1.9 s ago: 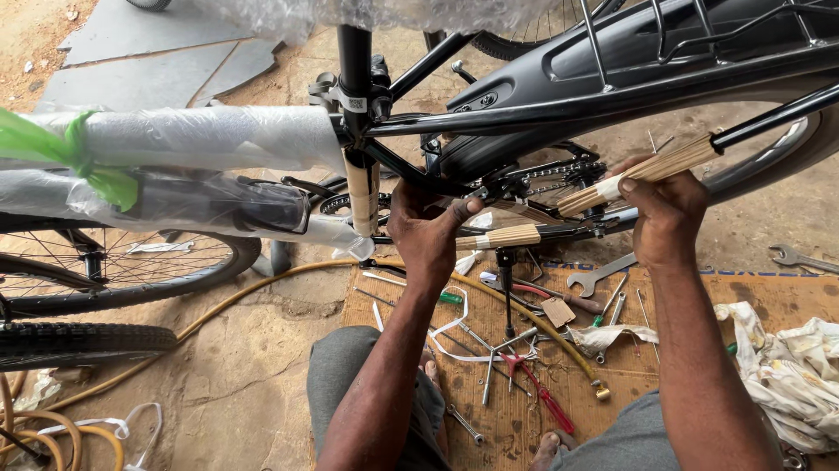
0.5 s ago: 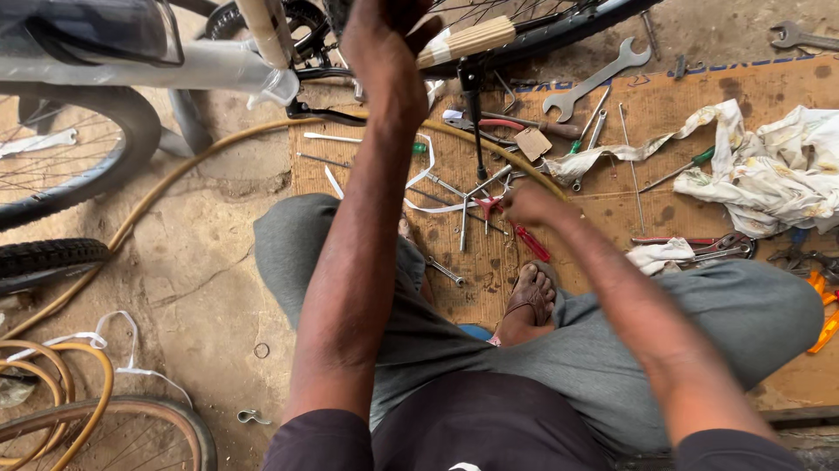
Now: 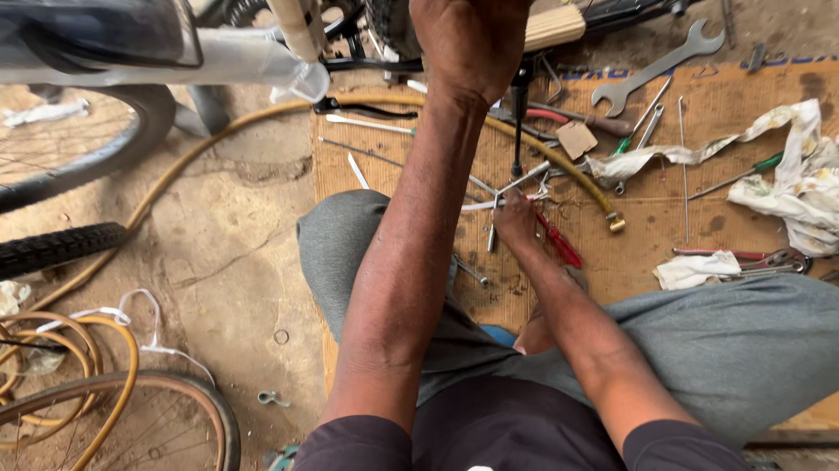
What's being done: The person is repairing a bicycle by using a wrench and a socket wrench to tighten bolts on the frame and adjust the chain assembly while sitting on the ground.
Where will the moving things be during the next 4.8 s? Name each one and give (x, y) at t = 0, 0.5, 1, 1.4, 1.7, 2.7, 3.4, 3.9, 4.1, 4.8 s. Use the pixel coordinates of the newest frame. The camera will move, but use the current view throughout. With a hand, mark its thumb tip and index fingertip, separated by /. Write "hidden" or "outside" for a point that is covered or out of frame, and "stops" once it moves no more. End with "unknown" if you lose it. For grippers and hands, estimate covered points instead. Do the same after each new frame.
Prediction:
Y-shaped metal socket wrench: (498, 194) (513, 204) (638, 192) (724, 241) outside outside outside (783, 120) (764, 121) (783, 128)
black bicycle with plastic-wrapped frame: (290, 5) outside outside outside outside outside outside outside outside outside
right hand: (499, 207)/(506, 198) (501, 201)/(509, 201) (547, 181)/(545, 170) (566, 176)/(580, 135) (691, 153)/(677, 134) (749, 149)/(752, 130) (581, 77)/(599, 57) (564, 74)/(607, 34) (566, 67)/(613, 31) (585, 78)/(626, 30)

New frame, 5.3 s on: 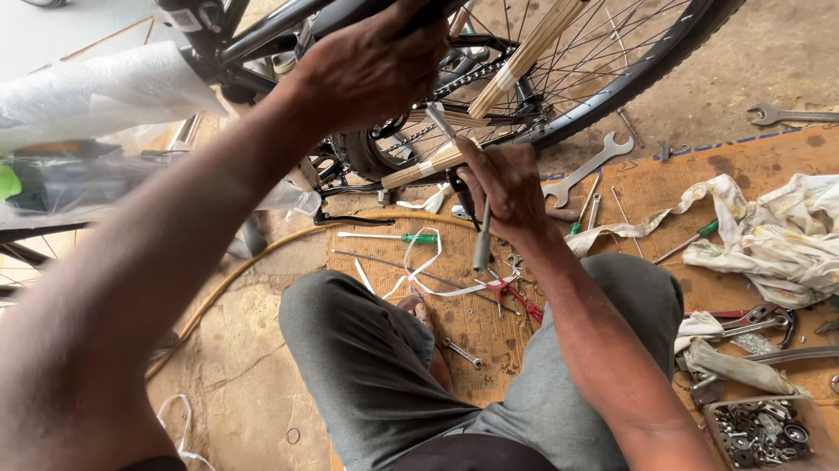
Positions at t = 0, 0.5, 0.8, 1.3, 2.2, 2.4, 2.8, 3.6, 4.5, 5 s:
Y-shaped metal socket wrench: (484, 175) (469, 288) (478, 297) (491, 297) (512, 276) stops
black bicycle with plastic-wrapped frame: (220, 72) (202, 88) (190, 82) (199, 95) (211, 78) (263, 53) (466, 63) (319, 67) (197, 114) (208, 116)
left hand: (398, 80)/(388, 55) (373, 154)/(309, 115) (341, 127)/(295, 94) (330, 123)/(311, 113) (326, 96)/(320, 104) (397, 128)/(376, 111) (441, 143)/(437, 119) (355, 114)/(363, 107) (228, 124)/(265, 126) (256, 116)/(271, 116)
right hand: (459, 169)/(460, 140) (469, 292)/(462, 293) (467, 321)/(467, 311) (480, 312)/(481, 298) (614, 339)/(610, 340) (599, 388)/(595, 389) (614, 467)/(607, 470) (646, 347)/(639, 358) (637, 13)/outside (515, 96)/(500, 76)

